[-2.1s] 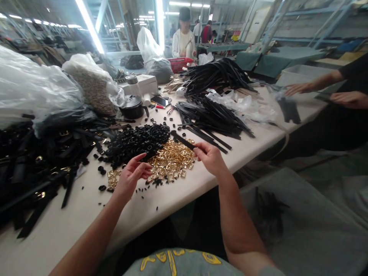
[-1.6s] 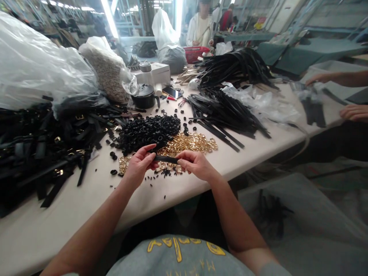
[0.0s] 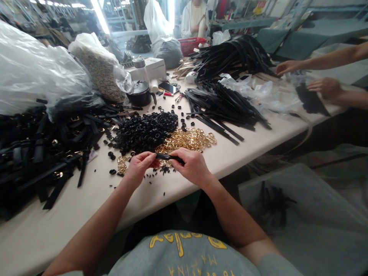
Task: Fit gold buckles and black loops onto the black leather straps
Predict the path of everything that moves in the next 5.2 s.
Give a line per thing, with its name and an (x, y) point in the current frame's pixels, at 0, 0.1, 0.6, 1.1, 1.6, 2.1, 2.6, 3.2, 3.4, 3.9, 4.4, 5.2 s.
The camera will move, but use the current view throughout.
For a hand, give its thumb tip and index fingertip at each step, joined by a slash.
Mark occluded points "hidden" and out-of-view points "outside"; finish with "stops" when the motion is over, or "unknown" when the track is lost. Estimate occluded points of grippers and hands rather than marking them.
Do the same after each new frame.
black leather strap: (169, 158) (169, 158) (168, 162) (174, 161) (171, 163) (173, 162) (174, 156) (173, 157) (172, 158) (176, 158) (173, 159) (176, 167)
small black loop: hidden hidden hidden hidden (119, 162) (163, 148) (167, 153) (166, 155) (166, 156) (169, 155) hidden hidden
left hand: (157, 154)/(157, 160) (158, 155)/(158, 160) (160, 157)/(161, 163) (110, 173)/(110, 174) (122, 163)/(118, 166) (163, 151)/(162, 146) (164, 151)/(162, 153) (165, 155)/(163, 153) (164, 155)/(162, 154) (169, 158)/(165, 155) (172, 160)/(168, 160) (124, 173)/(121, 170)
right hand: (170, 160)/(169, 159) (167, 161)/(165, 156) (165, 162)/(167, 163) (171, 161)/(174, 165) (168, 163)/(171, 167) (170, 163)/(173, 164) (173, 156)/(177, 160) (172, 158)/(175, 161) (173, 158)/(175, 161) (172, 158)/(171, 156) (170, 160)/(174, 163) (170, 159)/(174, 168)

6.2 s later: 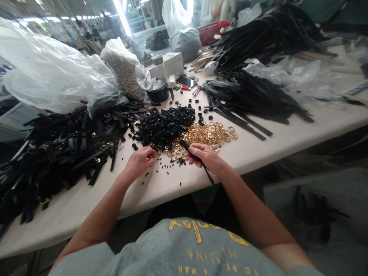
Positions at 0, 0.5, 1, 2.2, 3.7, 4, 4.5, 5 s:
black leather strap: (195, 157) (194, 153) (194, 149) (186, 148) (187, 145) (187, 146) (185, 147) (190, 149)
gold buckle: (156, 156) (173, 139) (179, 139) (183, 149) (191, 146) (189, 148) (187, 148) (192, 148)
left hand: (152, 158)/(156, 157) (172, 139)/(169, 138) (180, 142)/(176, 135) (188, 148)/(183, 147) (191, 151)/(188, 143) (189, 149)/(187, 143) (187, 147)/(184, 144) (189, 149)/(188, 149)

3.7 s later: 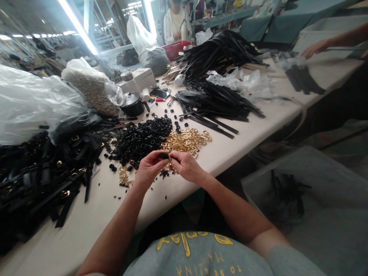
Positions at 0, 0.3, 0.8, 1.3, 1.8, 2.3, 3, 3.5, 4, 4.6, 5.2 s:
black leather strap: (166, 156) (165, 157) (164, 158) (168, 159) (165, 157) (165, 156) (166, 156) (167, 157) (168, 157) (171, 156) (170, 164)
left hand: (169, 161)/(166, 154) (167, 160)/(165, 154) (164, 158)/(163, 155) (166, 160)/(167, 159) (165, 158)/(162, 156) (163, 156)/(159, 156) (164, 157)/(162, 156) (165, 158)/(164, 157) (165, 159)/(164, 157) (162, 160)/(164, 160) (170, 164)/(168, 161)
right hand: (170, 161)/(171, 165) (169, 162)/(170, 168) (166, 164)/(170, 169) (166, 163)/(173, 170) (168, 162)/(173, 169) (168, 160)/(170, 165) (170, 161)/(171, 164) (168, 160)/(171, 166) (169, 161)/(172, 165) (170, 158)/(176, 164) (172, 162)/(178, 167)

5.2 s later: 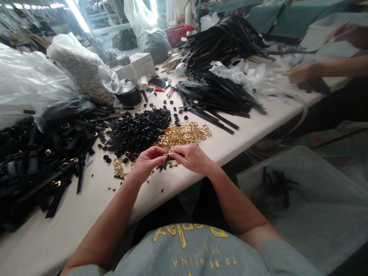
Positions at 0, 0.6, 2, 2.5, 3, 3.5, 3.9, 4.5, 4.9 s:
black leather strap: (168, 157) (169, 143) (151, 146) (157, 138) (152, 141) (153, 140) (155, 136) (154, 140) (157, 150)
small black loop: hidden hidden hidden hidden (124, 159) (150, 149) (155, 147) (159, 152) (166, 160)
left hand: (168, 157)/(166, 155) (164, 153)/(162, 152) (164, 158)/(168, 156) (121, 154)/(120, 156) (125, 162)/(124, 161) (157, 151)/(149, 154) (154, 149)/(154, 150) (160, 153)/(156, 149) (166, 164)/(164, 158)
right hand: (170, 155)/(177, 161) (171, 154)/(176, 157) (166, 161)/(166, 166) (166, 153)/(171, 158) (162, 157)/(167, 161) (162, 156)/(165, 160) (164, 153)/(165, 158) (164, 155)/(167, 161) (170, 163)/(174, 167)

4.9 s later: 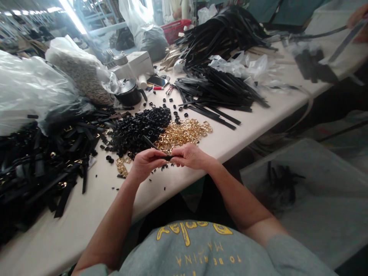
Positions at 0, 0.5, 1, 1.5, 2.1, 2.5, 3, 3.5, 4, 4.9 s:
black leather strap: (158, 149) (155, 148) (155, 143) (158, 142) (157, 140) (157, 140) (158, 139) (158, 138) (158, 136) (154, 143)
small black loop: (167, 158) (164, 157) (161, 152) (162, 150) (160, 150) (160, 151) (159, 150) (161, 148) (163, 148) (162, 151)
left hand: (167, 162)/(165, 157) (163, 159)/(160, 155) (160, 153)/(160, 152) (162, 153)/(161, 151) (159, 149)/(158, 151) (159, 149)/(157, 151) (159, 149)/(157, 150) (159, 149)/(157, 148) (161, 149)/(160, 146) (161, 151)/(159, 150)
right hand: (172, 161)/(175, 165) (166, 161)/(171, 165) (167, 157)/(172, 162) (167, 151)/(173, 158) (164, 152)/(162, 148) (164, 152)/(163, 151) (165, 150)/(164, 151) (165, 150)/(165, 151) (165, 151)/(164, 152) (169, 152)/(161, 142)

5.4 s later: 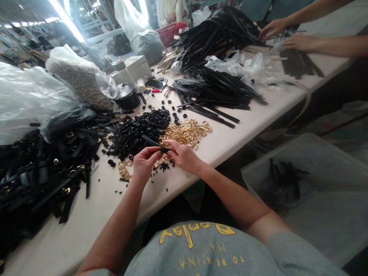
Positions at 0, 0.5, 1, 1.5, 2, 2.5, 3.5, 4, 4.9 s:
left hand: (162, 152)/(159, 149) (164, 153)/(161, 150) (163, 152)/(160, 151) (165, 157)/(164, 156) (166, 155)/(163, 151) (168, 156)/(164, 152) (164, 151)/(163, 149) (158, 151)/(155, 150) (157, 151)/(155, 154)
right hand: (169, 152)/(162, 142) (169, 152)/(163, 144) (170, 151)/(166, 152) (170, 151)/(167, 151) (168, 152)/(163, 145) (171, 149)/(163, 137) (170, 149)/(164, 137) (167, 151)/(161, 138) (164, 153)/(165, 160)

